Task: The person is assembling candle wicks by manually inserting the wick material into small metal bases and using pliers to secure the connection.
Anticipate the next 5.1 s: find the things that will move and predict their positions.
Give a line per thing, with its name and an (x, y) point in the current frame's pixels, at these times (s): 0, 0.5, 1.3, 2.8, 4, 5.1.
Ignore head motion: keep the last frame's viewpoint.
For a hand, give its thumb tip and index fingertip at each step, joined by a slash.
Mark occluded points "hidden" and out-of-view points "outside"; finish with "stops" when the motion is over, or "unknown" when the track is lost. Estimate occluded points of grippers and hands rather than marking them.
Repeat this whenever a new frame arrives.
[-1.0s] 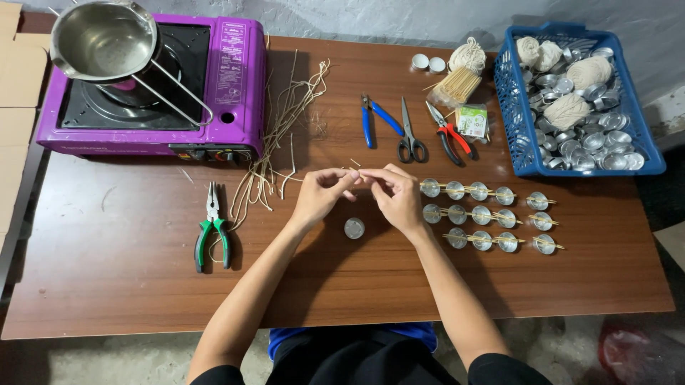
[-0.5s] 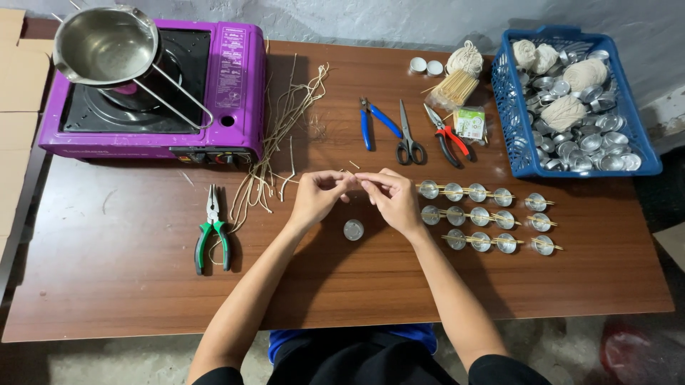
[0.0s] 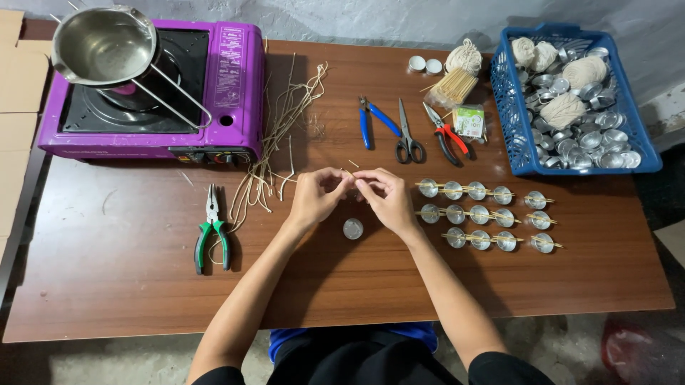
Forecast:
left hand: (351, 180)/(351, 179) (354, 179)/(356, 178) (358, 191)/(354, 185) (345, 195)/(336, 189) (357, 188)/(354, 186) (351, 185)/(344, 185)
right hand: (359, 183)/(352, 174) (357, 177)/(353, 173) (364, 175)/(362, 174) (359, 183)/(359, 182) (363, 179)/(363, 178) (357, 188)/(358, 189)

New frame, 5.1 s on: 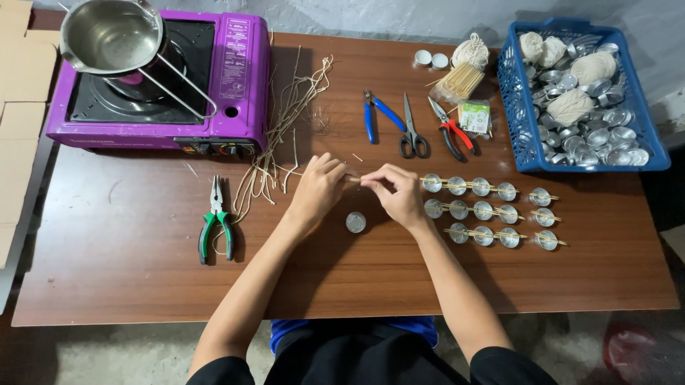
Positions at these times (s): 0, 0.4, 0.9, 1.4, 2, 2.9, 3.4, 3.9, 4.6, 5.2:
left hand: (356, 177)/(348, 177) (361, 181)/(354, 180) (346, 178)/(342, 181) (353, 177)/(349, 178) (354, 183)/(348, 181) (346, 180)/(346, 179) (354, 182)/(353, 176) (356, 178)/(350, 175) (360, 178)/(345, 156) (359, 182)/(340, 159)

